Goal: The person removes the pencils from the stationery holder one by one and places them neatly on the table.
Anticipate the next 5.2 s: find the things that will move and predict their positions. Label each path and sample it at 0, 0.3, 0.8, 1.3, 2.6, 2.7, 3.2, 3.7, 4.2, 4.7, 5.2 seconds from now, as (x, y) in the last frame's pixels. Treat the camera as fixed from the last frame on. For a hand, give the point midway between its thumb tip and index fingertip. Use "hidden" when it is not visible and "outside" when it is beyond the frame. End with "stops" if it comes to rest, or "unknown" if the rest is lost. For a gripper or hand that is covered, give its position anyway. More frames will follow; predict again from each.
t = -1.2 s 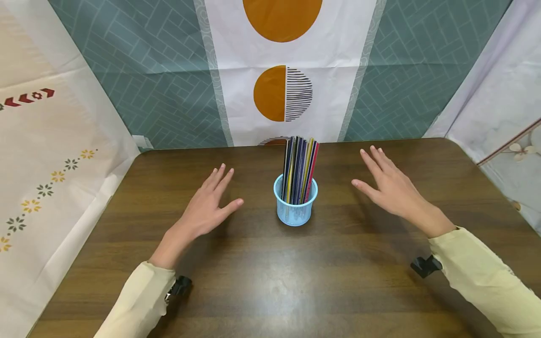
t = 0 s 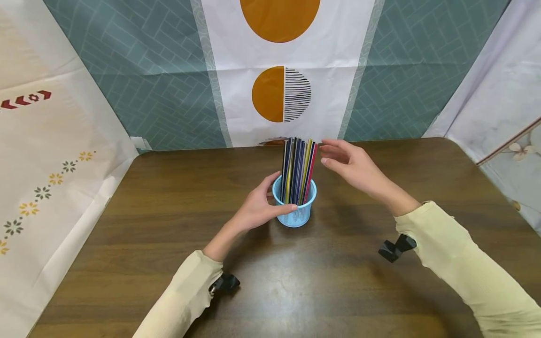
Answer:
red pencil: (309, 182) (309, 182) (309, 182) (309, 181) (311, 160) (310, 158) (310, 147) (316, 138) (330, 144) (336, 155) (333, 171)
right hand: (318, 151) (313, 151) (307, 157) (306, 156) (310, 128) (310, 125) (312, 112) (315, 100) (324, 103) (329, 120) (327, 138)

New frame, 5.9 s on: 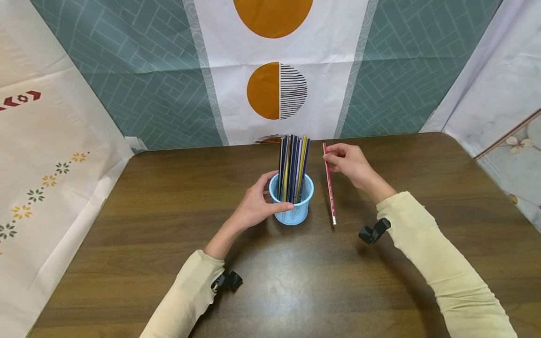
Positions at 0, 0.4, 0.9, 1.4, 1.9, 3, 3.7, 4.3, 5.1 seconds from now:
red pencil: (330, 184) (326, 195) (326, 199) stops
right hand: (322, 154) (319, 166) (317, 173) (317, 176) (316, 176) (322, 169) (319, 159) (306, 155) (301, 155)

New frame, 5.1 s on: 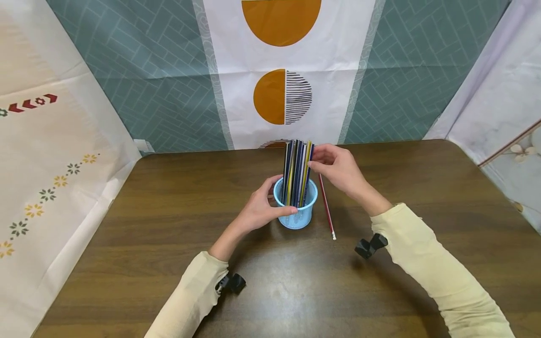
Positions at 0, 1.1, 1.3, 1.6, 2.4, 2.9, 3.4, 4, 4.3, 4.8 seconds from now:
dark blue pencil: (307, 182) (308, 180) (308, 179) (308, 176) (311, 167) (312, 161) (316, 150) (323, 157) (326, 161) (332, 171)
right hand: (306, 158) (304, 157) (305, 156) (305, 154) (308, 144) (308, 137) (313, 123) (318, 127) (320, 133) (324, 143)

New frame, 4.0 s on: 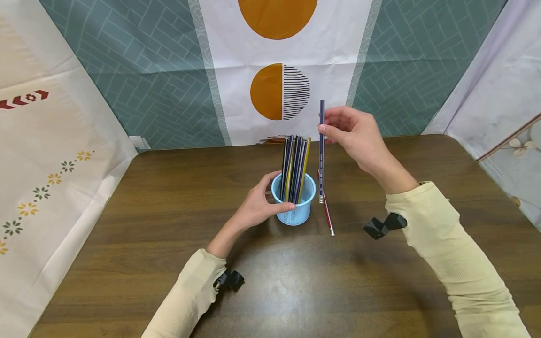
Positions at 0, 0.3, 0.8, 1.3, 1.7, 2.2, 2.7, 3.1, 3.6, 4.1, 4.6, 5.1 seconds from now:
dark blue pencil: (321, 153) (324, 158) (330, 168) (334, 177) (336, 182) (339, 189) (339, 199) (338, 201) (338, 202) (337, 203) stops
right hand: (316, 123) (318, 129) (322, 139) (325, 148) (327, 153) (329, 163) (329, 173) (327, 176) (327, 179) stops

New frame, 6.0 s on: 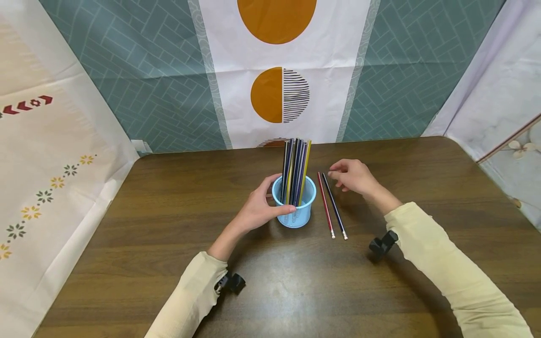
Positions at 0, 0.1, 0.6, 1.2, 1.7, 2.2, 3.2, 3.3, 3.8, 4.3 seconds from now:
yellow pencil: (303, 180) (303, 180) (303, 180) (303, 180) (303, 180) (304, 179) (306, 172) (308, 170) (311, 162) (311, 160)
right hand: (328, 173) (328, 171) (324, 160) (316, 152) (307, 154) (301, 158) (302, 149) (303, 146) (303, 138) (303, 135)

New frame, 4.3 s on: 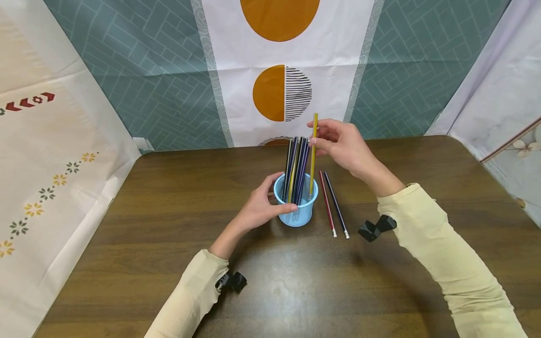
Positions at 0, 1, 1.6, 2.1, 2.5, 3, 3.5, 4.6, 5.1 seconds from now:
yellow pencil: (313, 159) (319, 140) (327, 142) (339, 150) (343, 159) (346, 170) (348, 185) (347, 197) (346, 200)
right hand: (306, 134) (315, 116) (321, 117) (330, 127) (334, 137) (338, 147) (340, 161) (339, 176) (338, 181)

